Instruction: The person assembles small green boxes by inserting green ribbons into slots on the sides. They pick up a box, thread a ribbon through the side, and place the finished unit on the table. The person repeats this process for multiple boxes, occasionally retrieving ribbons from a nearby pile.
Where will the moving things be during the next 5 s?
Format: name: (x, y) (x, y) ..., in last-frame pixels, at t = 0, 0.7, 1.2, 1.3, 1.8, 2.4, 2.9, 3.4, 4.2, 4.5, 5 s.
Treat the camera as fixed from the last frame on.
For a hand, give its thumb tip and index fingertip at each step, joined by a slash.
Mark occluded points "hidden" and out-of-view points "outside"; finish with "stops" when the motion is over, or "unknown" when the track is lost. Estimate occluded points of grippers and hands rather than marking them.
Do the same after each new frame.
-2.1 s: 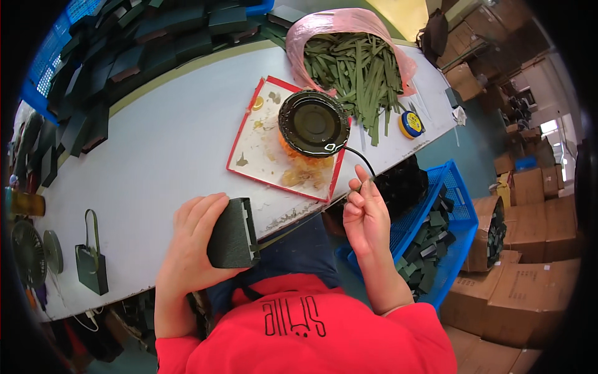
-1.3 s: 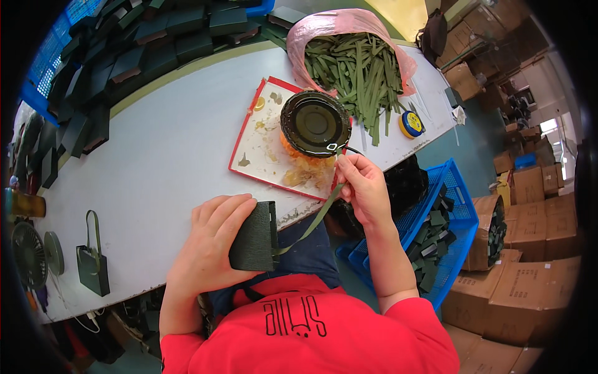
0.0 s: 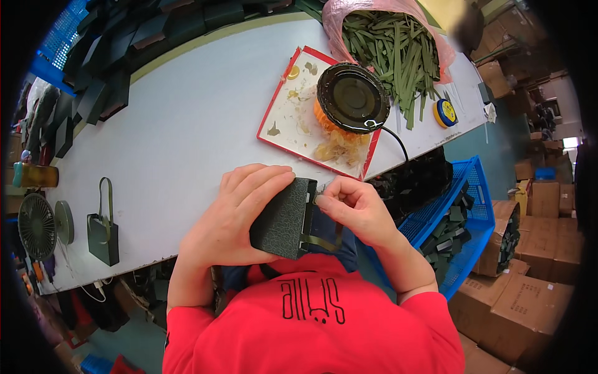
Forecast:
small dark green box: (283, 218) (285, 227) (275, 218) (275, 218) (281, 220) (267, 198) (200, 188) (200, 188) (194, 193) (184, 190) (206, 179)
green ribbon: (335, 243) (330, 248) (312, 220) (316, 219) (314, 230) (313, 198) (259, 157) (259, 157) (257, 163) (179, 121) (199, 152)
left hand: (281, 246)/(291, 176) (278, 246)/(298, 190) (272, 241)/(282, 179) (272, 242)/(283, 181) (275, 242)/(290, 186) (260, 231)/(252, 170) (66, 224)/(60, 214) (67, 229)/(63, 216) (193, 200)/(202, 175) (170, 171)/(154, 173) (224, 219)/(228, 194)
right hand: (320, 200)/(323, 205) (310, 208)/(323, 217) (342, 177)/(335, 170) (333, 189)/(330, 180) (310, 194)/(313, 201) (327, 196)/(330, 205) (342, 192)/(341, 198) (329, 200)/(330, 207) (349, 197)/(349, 207) (407, 167)/(400, 160) (419, 121)/(421, 107)

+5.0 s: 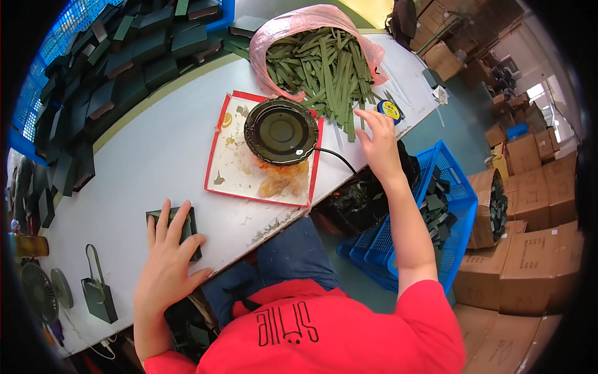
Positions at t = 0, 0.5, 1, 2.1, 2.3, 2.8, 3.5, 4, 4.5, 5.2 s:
small dark green box: (175, 234) (180, 230) (182, 228) (183, 229) (184, 231) (187, 230) (192, 229) (228, 238) (237, 247) (229, 242)
green ribbon: (161, 212) (185, 234) (185, 233) (185, 234) (187, 234) (190, 234) (195, 234) (225, 252) (234, 261) (228, 261)
green ribbon: hidden hidden hidden (355, 100) (355, 158) (309, 184) (307, 184) (257, 253) (260, 267) (266, 243)
left hand: (195, 267)/(192, 245) (192, 259)/(168, 204) (193, 256)/(167, 200) stops
right hand: (361, 131)/(359, 117) (327, 116)/(321, 110) (335, 106)/(334, 98) (370, 92)/(367, 85) (362, 152)/(356, 137) (310, 165)/(306, 172) (308, 165)/(313, 174) (262, 257)/(269, 256) (255, 264)/(269, 266) (280, 246)/(280, 244)

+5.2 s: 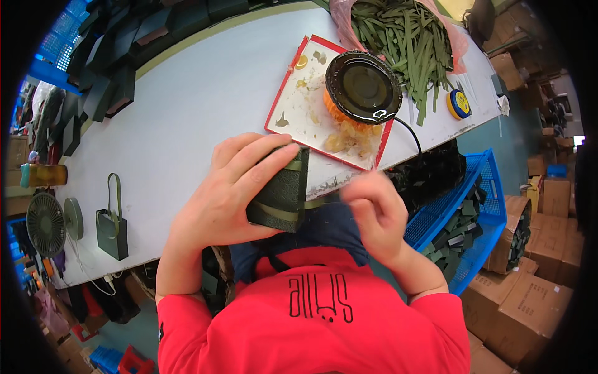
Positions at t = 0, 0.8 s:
small dark green box: (278, 191) (254, 192)
green ribbon: (273, 211) (245, 213)
green ribbon: (325, 200) (347, 184)
left hand: (277, 217)/(294, 150) (256, 224)/(259, 155)
right hand: (341, 207)/(340, 205) (407, 157)/(392, 144)

